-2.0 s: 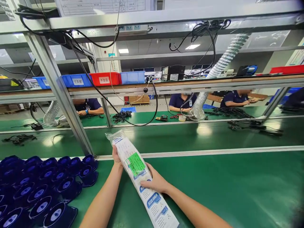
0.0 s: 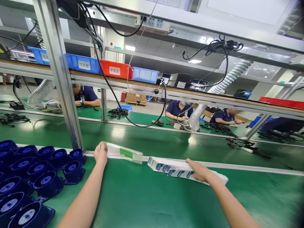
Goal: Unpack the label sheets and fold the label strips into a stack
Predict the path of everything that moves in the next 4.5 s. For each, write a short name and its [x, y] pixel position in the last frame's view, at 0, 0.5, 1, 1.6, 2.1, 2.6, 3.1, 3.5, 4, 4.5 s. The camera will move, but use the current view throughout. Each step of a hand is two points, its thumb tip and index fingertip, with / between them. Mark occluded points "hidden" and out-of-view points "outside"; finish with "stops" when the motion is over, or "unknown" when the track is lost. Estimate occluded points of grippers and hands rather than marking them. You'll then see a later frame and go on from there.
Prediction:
clear plastic bag with green label: [121, 153] [126, 150] [158, 151] stops
stack of blue and white label sheets: [186, 172] [198, 178] [191, 180] [207, 194] [212, 203] [221, 222] [231, 227] [175, 179] [173, 167] [175, 173]
left hand: [104, 141]/[104, 143] [108, 145]/[106, 142] [164, 185]/[155, 155] [191, 186]/[178, 161] [195, 195]/[184, 167] [200, 223]/[206, 193] outside/[200, 197] [161, 177]/[153, 155] [163, 167]/[154, 154] [164, 177]/[155, 157]
right hand: [195, 176]/[186, 165] [188, 179]/[190, 164] [182, 187]/[186, 168] [226, 178]/[223, 184] [284, 210]/[250, 201] [247, 191]/[228, 185] outside/[249, 212] [216, 177]/[204, 177] [215, 170]/[200, 165] [208, 167]/[195, 162]

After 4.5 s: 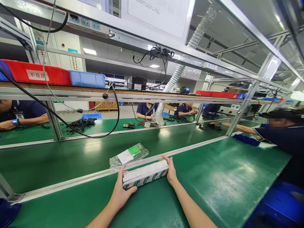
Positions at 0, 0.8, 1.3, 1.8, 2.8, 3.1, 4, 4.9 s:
clear plastic bag with green label: [129, 155] [129, 155] [153, 156] [190, 159] [200, 164] stops
stack of blue and white label sheets: [145, 175] [144, 177] [143, 180] [142, 184] [117, 191] [114, 195] stops
blue and white label sheet: hidden hidden hidden hidden [122, 178] [120, 182] [114, 197] outside
left hand: [134, 185]/[124, 166] [134, 187]/[128, 172] [134, 192]/[128, 171] [132, 192]/[130, 172] [104, 193]/[98, 180] [96, 190]/[97, 188] [79, 214]/[79, 210] outside
right hand: [171, 157]/[162, 156] [161, 155]/[162, 150] [170, 151]/[169, 152] [201, 165]/[201, 167] [144, 190]/[139, 177] [144, 192]/[137, 183] [142, 184]/[140, 188] [145, 192]/[148, 198]

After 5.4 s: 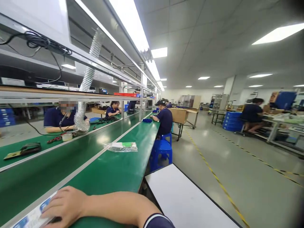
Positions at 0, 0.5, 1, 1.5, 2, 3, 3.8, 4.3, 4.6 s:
stack of blue and white label sheets: [38, 214] outside outside outside outside outside stops
right hand: outside/[44, 219] outside/[48, 223] outside outside [42, 214]/[39, 219] [51, 210]/[47, 211] [46, 215]/[46, 215] [50, 219]/[45, 216] outside/[56, 224]

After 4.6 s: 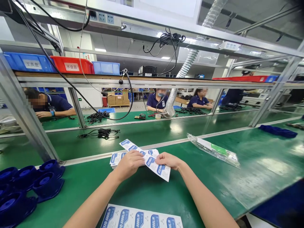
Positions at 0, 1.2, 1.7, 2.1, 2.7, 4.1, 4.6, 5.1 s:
blue and white label sheet: [145, 160] [136, 210] [136, 210] hidden hidden hidden hidden hidden
blue and white label sheet: hidden [134, 156] [136, 157] [137, 202] [133, 209] hidden hidden hidden
blue and white label sheet: hidden hidden hidden hidden hidden [128, 162] [137, 205] [136, 203]
left hand: [143, 164]/[146, 165] [135, 158]/[136, 162] [133, 162]/[135, 167] [136, 210]/[137, 206] [131, 169]/[133, 174] [136, 168]/[135, 173] [147, 204]/[149, 191] [131, 176]/[133, 181]
right hand: [155, 163]/[158, 166] [151, 158]/[150, 159] [159, 146]/[156, 153] [151, 167]/[147, 159] [152, 157]/[152, 161] [151, 162]/[151, 165] [153, 157]/[152, 160] [151, 161]/[148, 161]

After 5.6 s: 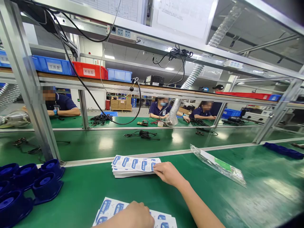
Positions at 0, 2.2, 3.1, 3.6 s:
blue and white label sheet: hidden hidden [125, 176] [134, 213]
left hand: outside [143, 173]/[143, 171] [143, 194]/[147, 172] outside/[162, 220]
right hand: [154, 171]/[154, 176] [154, 170]/[153, 173] [153, 175]/[150, 178] [155, 175]/[151, 168]

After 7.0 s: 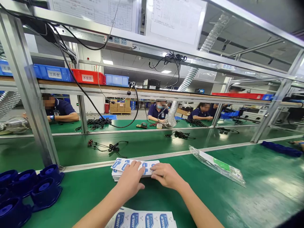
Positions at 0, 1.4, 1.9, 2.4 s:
blue and white label sheet: hidden [135, 167] [134, 167] [136, 218]
left hand: [143, 188]/[145, 174] outside [143, 183]/[145, 170] outside/[147, 227]

